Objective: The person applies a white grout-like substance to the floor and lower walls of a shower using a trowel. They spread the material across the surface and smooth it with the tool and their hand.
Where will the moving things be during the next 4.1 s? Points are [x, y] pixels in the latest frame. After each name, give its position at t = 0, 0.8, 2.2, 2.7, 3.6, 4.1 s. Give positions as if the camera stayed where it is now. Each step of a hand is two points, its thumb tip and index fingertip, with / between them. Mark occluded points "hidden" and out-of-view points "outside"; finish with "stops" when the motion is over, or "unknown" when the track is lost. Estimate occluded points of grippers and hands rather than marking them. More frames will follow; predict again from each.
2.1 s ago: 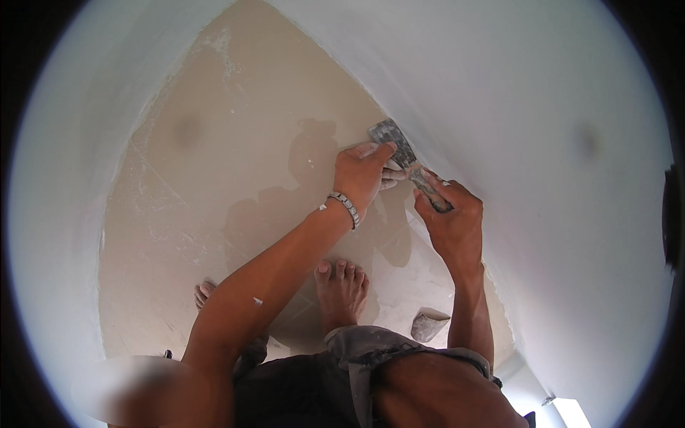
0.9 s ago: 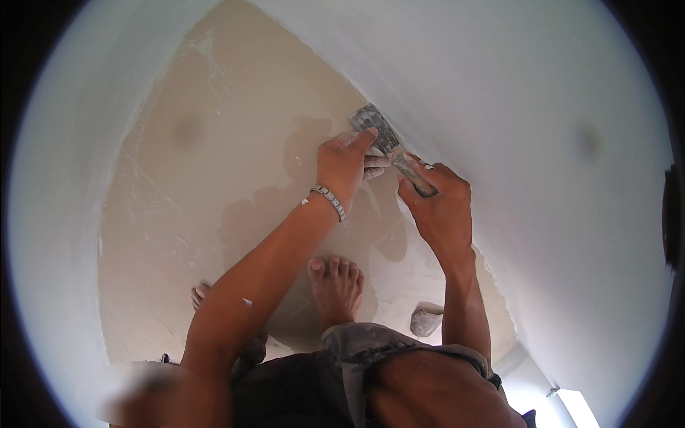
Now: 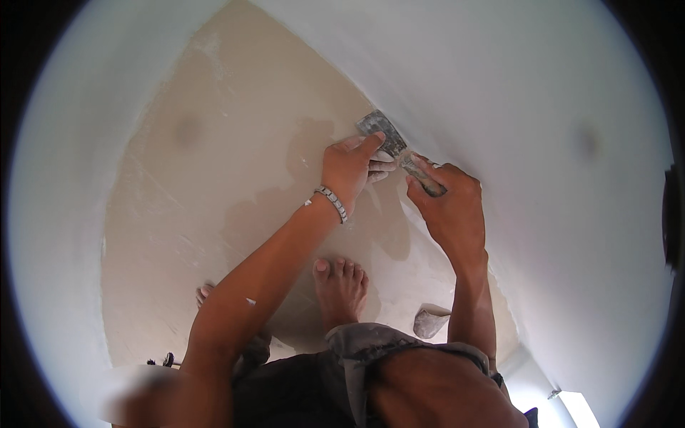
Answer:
plaster-stained putty knife: [402, 155] [369, 192] [372, 179] [372, 166] [367, 164] [370, 174]
left hand: [382, 129]/[381, 150] [377, 147]/[375, 160] [383, 138]/[378, 161] [381, 133]/[375, 151] [372, 130]/[372, 150] [379, 135]/[375, 151]
right hand: [413, 182]/[419, 157] [372, 203]/[360, 212] [381, 177]/[357, 191] [380, 167]/[357, 180] [378, 161]/[353, 179] [381, 170]/[354, 184]

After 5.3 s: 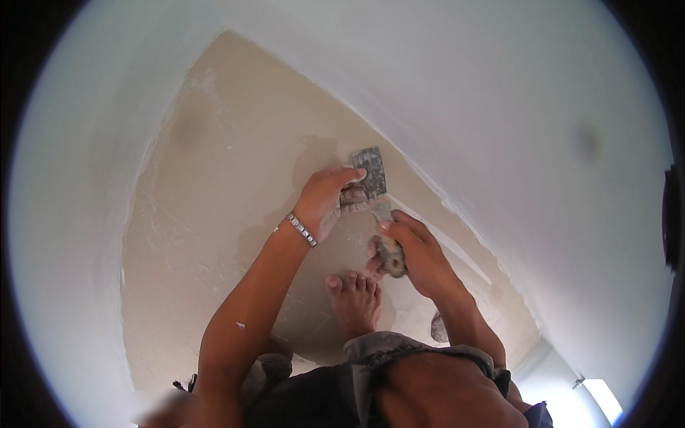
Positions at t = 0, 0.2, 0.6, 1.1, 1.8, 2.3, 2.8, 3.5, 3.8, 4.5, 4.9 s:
plaster-stained putty knife: [381, 211] [406, 194] [405, 181] [400, 176] [392, 178] [396, 222] [403, 213] [405, 217] [408, 210] [409, 209] [306, 183]
left hand: [359, 168]/[363, 174] [374, 163]/[378, 170] [371, 152]/[378, 158] [369, 150]/[375, 158] [363, 152]/[368, 155] [374, 161]/[374, 162] [314, 83]/[296, 55] [325, 78]/[322, 42] [319, 137]/[329, 111] [336, 157]/[347, 141] [260, 168]/[264, 160]
right hand: [384, 222]/[372, 228] [416, 225]/[421, 200] [413, 212]/[417, 185] [409, 207]/[413, 187] [400, 211]/[402, 187] [411, 257]/[415, 227] [411, 233]/[419, 211] [408, 239]/[422, 214] [414, 232]/[425, 215] [410, 225]/[425, 209] [302, 212]/[289, 186]

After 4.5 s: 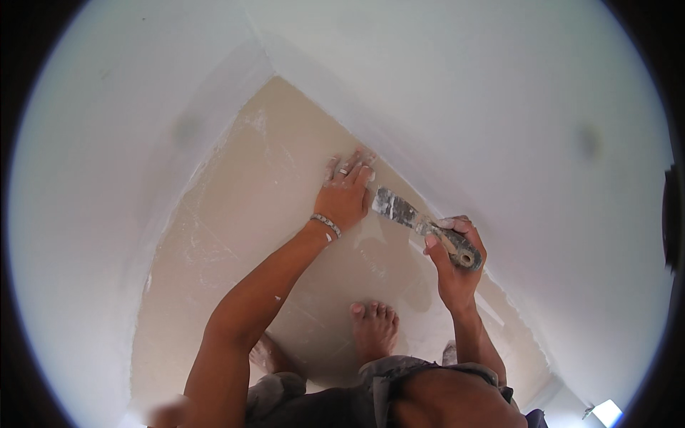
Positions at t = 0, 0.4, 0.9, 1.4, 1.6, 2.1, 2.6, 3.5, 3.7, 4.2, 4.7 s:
plaster-stained putty knife: [425, 226] [337, 206] [316, 159] [321, 157] [329, 156] [343, 171] [351, 178] [340, 165] [328, 150] [331, 143] [333, 162]
left hand: [358, 187]/[367, 173] [290, 195]/[294, 188] [275, 182]/[277, 173] [280, 183]/[280, 176] [282, 186]/[281, 178] [300, 187]/[286, 155] [306, 184]/[289, 149] [308, 185]/[289, 152] [311, 188]/[292, 160] [312, 183]/[292, 154] [311, 189]/[292, 157]
right hand: [427, 239]/[438, 225] [332, 231]/[323, 208] [308, 181]/[300, 152] [312, 176]/[305, 152] [316, 176]/[310, 147] [331, 189]/[323, 160] [329, 201]/[332, 165] [320, 193]/[315, 155] [308, 173]/[303, 141] [314, 159]/[311, 129] [313, 183]/[310, 150]

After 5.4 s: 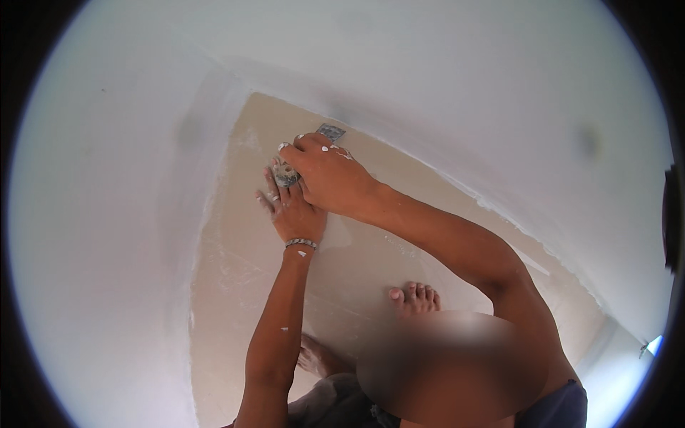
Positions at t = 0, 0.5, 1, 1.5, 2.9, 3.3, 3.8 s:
plaster-stained putty knife: [309, 154] [301, 141] [290, 146] [293, 152] [279, 134] [271, 141] [264, 126]
left hand: [314, 190]/[291, 169] [315, 186]/[289, 162] [316, 188]/[291, 167] [293, 173]/[284, 145] [298, 173]/[271, 140] [297, 173]/[274, 144] [293, 167]/[275, 148]
right hand: [300, 180]/[287, 154] [289, 164]/[277, 141] [285, 171]/[269, 149] [292, 178]/[272, 158] [276, 165]/[259, 141] [269, 167]/[252, 148] [270, 156]/[243, 135]

